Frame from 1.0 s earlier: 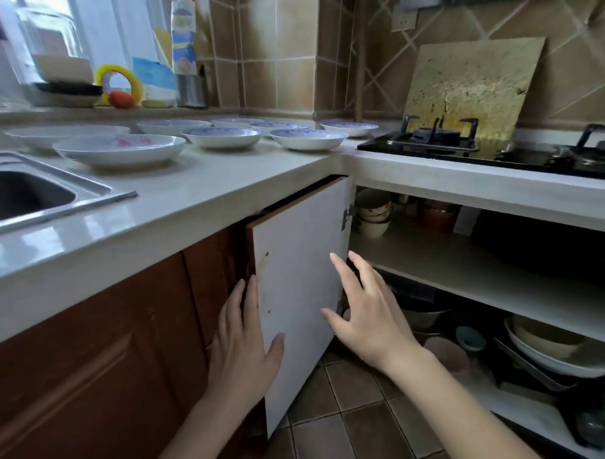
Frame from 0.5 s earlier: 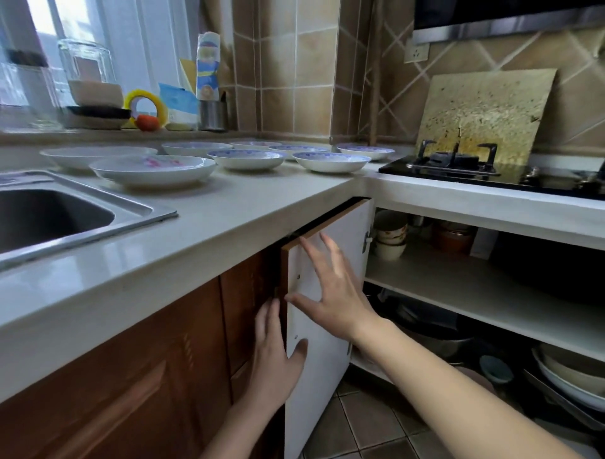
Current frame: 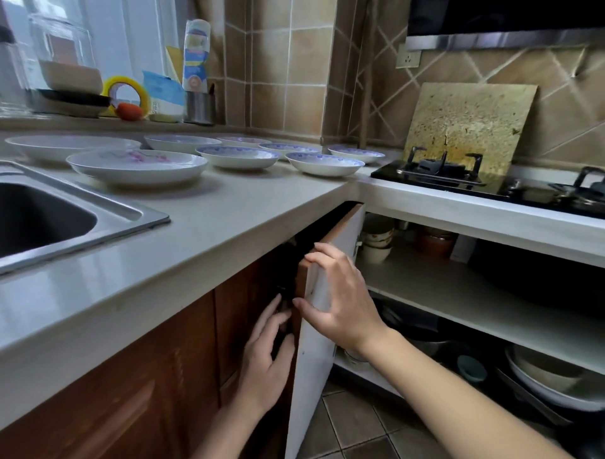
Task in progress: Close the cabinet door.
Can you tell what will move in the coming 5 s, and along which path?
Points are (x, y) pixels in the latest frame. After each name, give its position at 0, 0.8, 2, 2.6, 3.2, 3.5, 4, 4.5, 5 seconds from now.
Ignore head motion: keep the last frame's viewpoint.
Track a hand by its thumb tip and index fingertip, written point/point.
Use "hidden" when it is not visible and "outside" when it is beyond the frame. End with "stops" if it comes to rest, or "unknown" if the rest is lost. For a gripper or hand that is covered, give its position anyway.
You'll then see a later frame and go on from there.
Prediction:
brown wooden cabinet door with white inner face: (321, 331) (425, 307) (486, 300) (494, 297) stops
left hand: (292, 333)/(300, 312) (435, 349)/(441, 328) (509, 296)/(508, 285) (511, 302)/(505, 273) outside outside outside unknown
right hand: (296, 297)/(308, 252) (467, 325)/(476, 275) (515, 297)/(543, 261) (514, 296)/(544, 258) outside outside unknown

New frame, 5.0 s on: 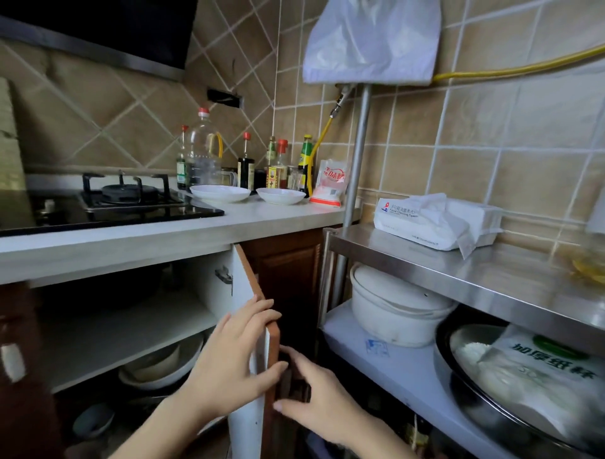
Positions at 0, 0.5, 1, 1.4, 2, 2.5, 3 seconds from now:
brown wooden cabinet door with white inner face: (251, 364) (193, 362) (171, 360) (168, 340) (167, 323) (166, 331) (166, 331)
left hand: (285, 364)/(282, 313) (145, 368)/(124, 312) (73, 360)/(25, 324) (56, 351)/outside (48, 348)/outside (38, 357)/outside outside
right hand: (270, 402)/(277, 341) (151, 394)/(157, 362) (89, 383)/(106, 339) (69, 380)/(78, 313) (63, 368)/(75, 299) (77, 359)/(73, 298) (66, 336)/(60, 290)

